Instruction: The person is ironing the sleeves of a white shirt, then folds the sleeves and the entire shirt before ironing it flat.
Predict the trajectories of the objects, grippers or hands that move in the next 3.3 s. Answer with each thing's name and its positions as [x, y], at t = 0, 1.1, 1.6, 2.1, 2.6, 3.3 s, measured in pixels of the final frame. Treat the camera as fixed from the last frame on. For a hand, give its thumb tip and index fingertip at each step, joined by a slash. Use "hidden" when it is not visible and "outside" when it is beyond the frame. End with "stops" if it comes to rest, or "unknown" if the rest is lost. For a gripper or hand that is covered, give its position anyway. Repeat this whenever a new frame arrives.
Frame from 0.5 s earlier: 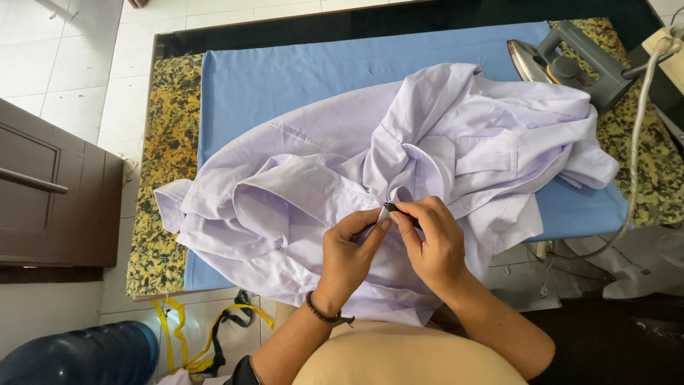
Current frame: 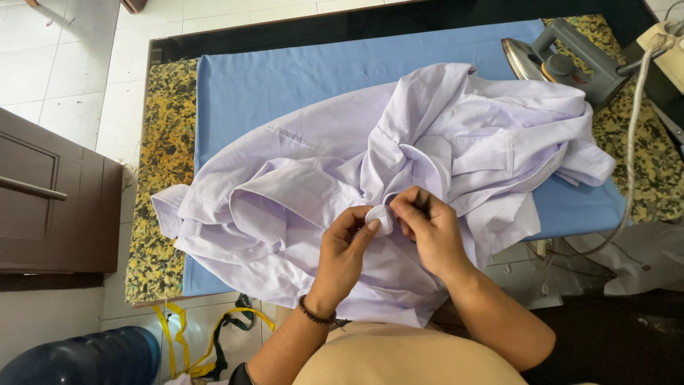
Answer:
small black thread snips: [393, 201] [389, 209] [394, 210] [399, 210] stops
left hand: [374, 221]/[377, 214] [373, 218]/[379, 214] [385, 221]/[385, 215] [380, 216]/[380, 215] [387, 218]/[385, 211] [392, 221]/[390, 211]
right hand: [393, 201]/[390, 207] [393, 215]/[393, 213] [396, 210]/[395, 214] [413, 207]/[410, 208] [404, 213]/[403, 195] [407, 213]/[402, 202]

